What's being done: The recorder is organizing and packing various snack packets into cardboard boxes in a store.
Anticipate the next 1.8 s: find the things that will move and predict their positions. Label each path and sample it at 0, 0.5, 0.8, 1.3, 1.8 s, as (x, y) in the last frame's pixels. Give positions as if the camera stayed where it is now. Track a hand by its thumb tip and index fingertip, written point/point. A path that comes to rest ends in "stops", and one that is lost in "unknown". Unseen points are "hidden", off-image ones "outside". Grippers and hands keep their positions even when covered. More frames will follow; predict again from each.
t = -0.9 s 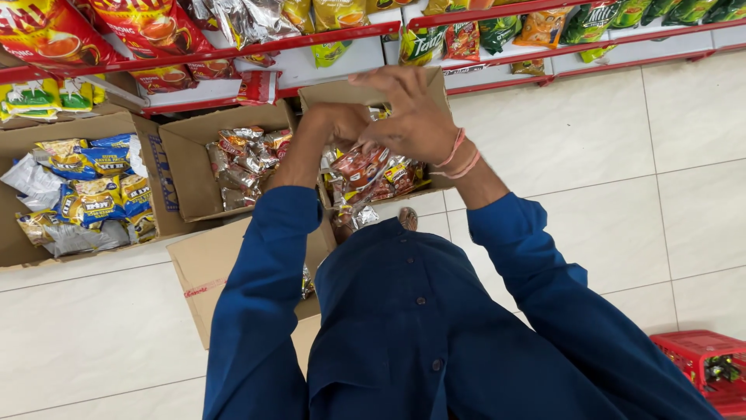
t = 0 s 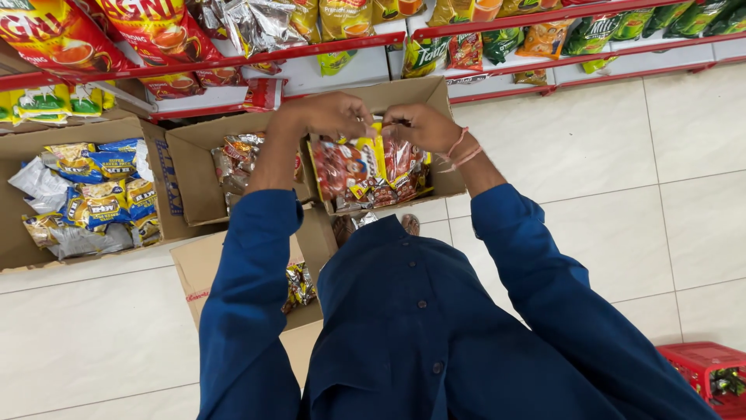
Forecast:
Chocos snack packet: (347, 163) (358, 153) (359, 153) (349, 160) (316, 147)
Chocos snack packet: (402, 156) (409, 154) (411, 149) (410, 153) (424, 137)
left hand: (374, 132)/(369, 126) (371, 126)/(373, 124) (380, 127)/(380, 125) (374, 152)/(371, 142) (339, 132)/(341, 123)
right hand: (383, 132)/(385, 134) (385, 130)/(387, 130) (389, 118)/(387, 115) (385, 151)/(386, 136) (404, 130)/(407, 120)

